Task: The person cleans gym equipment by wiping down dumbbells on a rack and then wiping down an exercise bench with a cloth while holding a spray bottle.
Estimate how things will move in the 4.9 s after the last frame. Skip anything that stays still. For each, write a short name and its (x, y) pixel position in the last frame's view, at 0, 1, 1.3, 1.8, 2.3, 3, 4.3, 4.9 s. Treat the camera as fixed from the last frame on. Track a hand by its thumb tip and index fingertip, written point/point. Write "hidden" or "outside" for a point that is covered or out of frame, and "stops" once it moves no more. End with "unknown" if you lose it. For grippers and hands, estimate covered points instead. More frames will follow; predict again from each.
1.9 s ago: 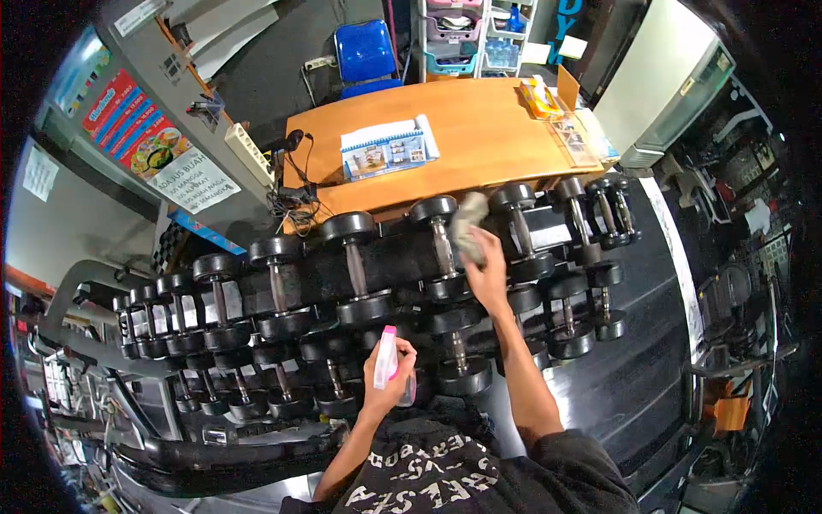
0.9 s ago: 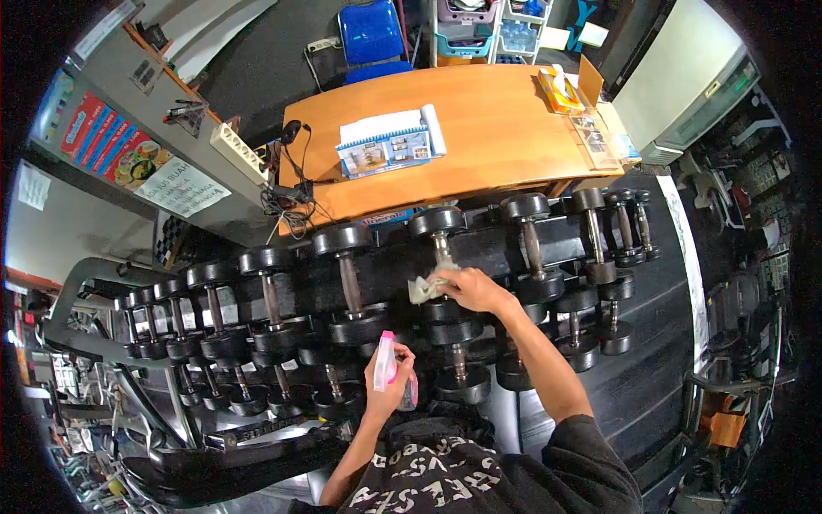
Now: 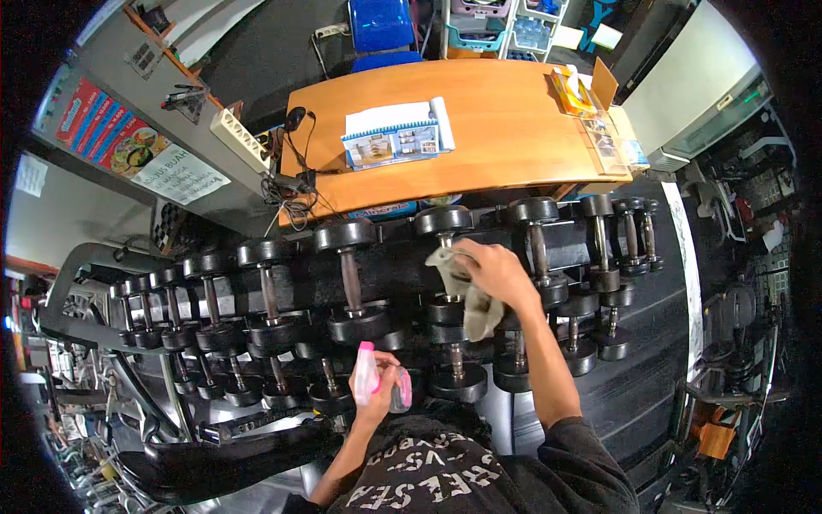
pink and white spray bottle: (375, 377) (384, 369) (377, 374) (368, 391) (367, 420) (379, 493) outside outside
grey-beige cleaning cloth: (465, 289) (455, 287) (453, 307) (474, 312) (446, 369) (456, 472) outside outside
left hand: (394, 363)/(390, 358) (403, 357)/(402, 352) (397, 361)/(393, 355) (390, 382)/(386, 375) (389, 414)/(385, 408) (397, 492)/(394, 487) outside outside
right hand: (461, 260)/(459, 253) (470, 289)/(465, 285) (422, 324)/(416, 319) (483, 320)/(483, 308) (470, 361)/(462, 348) (486, 467)/(463, 451) outside/(501, 513) outside

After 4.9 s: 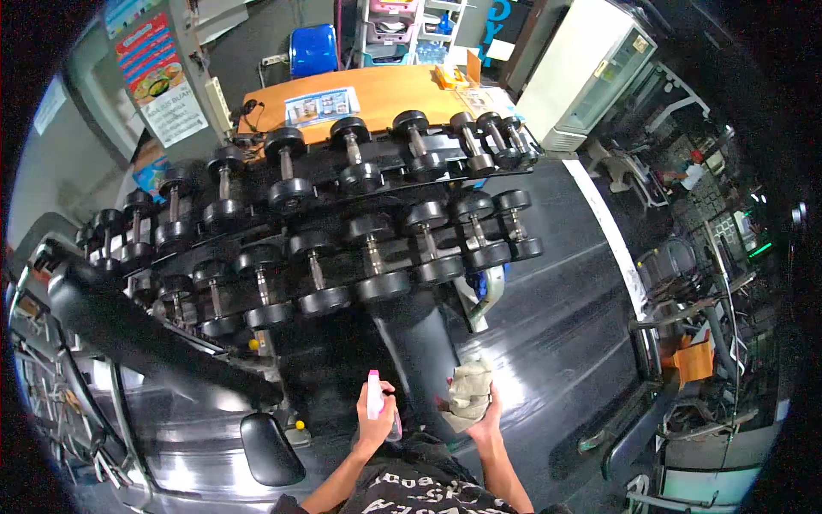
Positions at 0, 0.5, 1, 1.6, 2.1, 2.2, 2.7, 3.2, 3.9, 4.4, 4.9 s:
pink and white spray bottle: (376, 398) (381, 379) (401, 379) (429, 353) (411, 370) (411, 370) (414, 364) (408, 370) stops
grey-beige cleaning cloth: (467, 393) (460, 381) (468, 366) (438, 319) (395, 306) (396, 306) (434, 292) (394, 304) (442, 310) (431, 296) (421, 309)
left hand: (393, 393)/(388, 387) (397, 374)/(393, 363) (415, 369)/(411, 368) (437, 346)/(433, 343) (419, 363)/(416, 361) (419, 363)/(415, 362) (423, 358)/(419, 355) (415, 362)/(411, 360) stops
right hand: (493, 376)/(468, 364) (489, 366)/(458, 356) (490, 349)/(464, 349) (439, 319)/(437, 312) (394, 306)/(384, 302) (394, 305)/(383, 300) (432, 293)/(429, 286) (405, 303)/(398, 300) (448, 323)/(442, 310) (437, 310)/(427, 300) (432, 305)/(431, 295)

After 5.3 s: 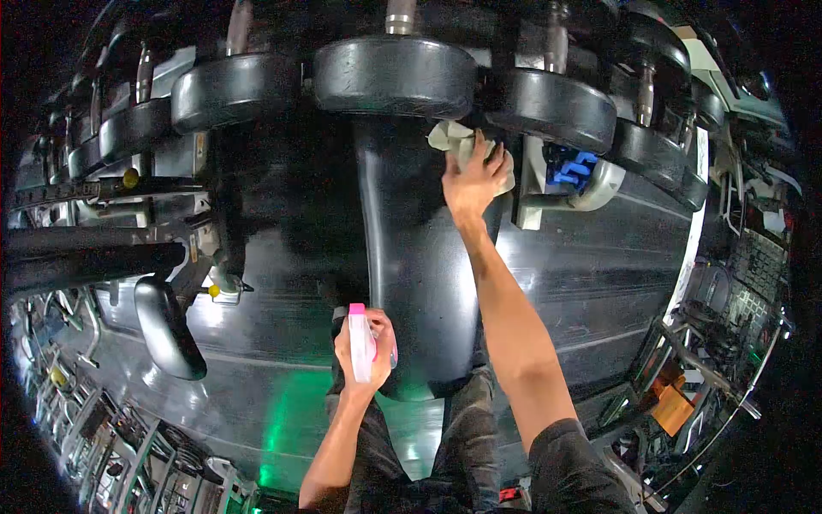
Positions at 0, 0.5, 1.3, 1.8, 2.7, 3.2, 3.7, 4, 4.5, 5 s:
pink and white spray bottle: (363, 343) (350, 347) (342, 349) (326, 357) (299, 362) (324, 368) (332, 366) (341, 369) (345, 351) (393, 354)
grey-beige cleaning cloth: (467, 152) (457, 162) (418, 258) (384, 212) (355, 230) (437, 188) (443, 170) (441, 144) (452, 263) (493, 166)
left hand: (388, 322)/(380, 317) (379, 326)/(370, 321) (369, 328)/(361, 321) (351, 338)/(341, 332) (320, 342)/(311, 338) (345, 347)/(337, 339) (357, 346)/(348, 340) (368, 348)/(359, 342) (376, 331)/(368, 324) (422, 335)/(417, 328)
right hand: (456, 156)/(485, 132) (462, 179)/(453, 156) (429, 257)/(406, 240) (392, 223)/(371, 213) (358, 239)/(339, 238) (435, 173)/(450, 151) (426, 188)/(433, 140) (433, 157)/(438, 117) (459, 275)/(442, 251) (479, 188)/(492, 155)

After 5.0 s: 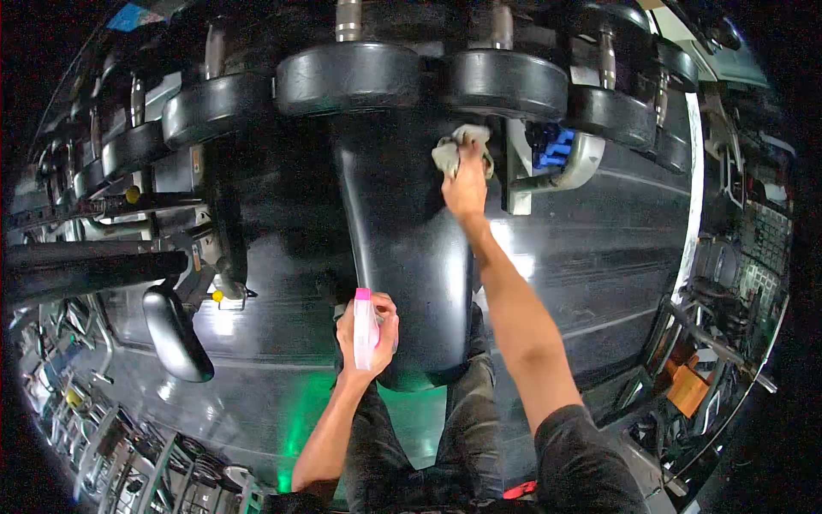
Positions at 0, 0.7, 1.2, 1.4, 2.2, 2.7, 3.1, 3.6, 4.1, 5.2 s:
pink and white spray bottle: (365, 329) (387, 342) (394, 369) (376, 393) (373, 449) (341, 446) (299, 427) (265, 411) (271, 420) (335, 431)
grey-beige cleaning cloth: (461, 150) (487, 136) (475, 223) (472, 269) (463, 365) (420, 386) (387, 385) (363, 273) (333, 276) (330, 206)
left hand: (392, 310)/(386, 303) (411, 321)/(401, 316) (415, 350)/(407, 344) (398, 379)/(391, 372) (390, 440)/(388, 436) (360, 438)/(357, 434) (318, 420)/(316, 415) (283, 402)/(280, 396) (288, 411)/(284, 407) (352, 418)/(344, 415)
right hand: (450, 172)/(459, 139) (478, 127)/(489, 118) (463, 223)/(479, 204) (462, 273)/(478, 252) (455, 363)/(466, 352) (433, 381)/(430, 372) (399, 376)/(394, 369) (383, 273)/(366, 251) (348, 252)/(336, 242) (354, 229)/(339, 205)

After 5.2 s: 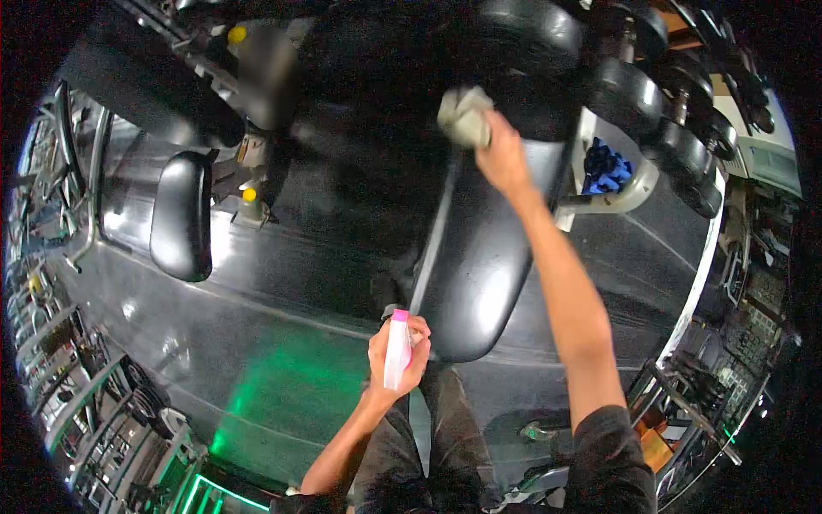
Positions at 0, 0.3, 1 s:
pink and white spray bottle: (398, 348) (366, 328) (406, 311)
grey-beige cleaning cloth: (465, 117) (435, 200) (524, 166)
left hand: (425, 336)/(422, 326) (393, 316)/(387, 305) (433, 296)/(428, 284)
right hand: (477, 146)/(474, 119) (442, 213)/(433, 201) (526, 148)/(542, 125)

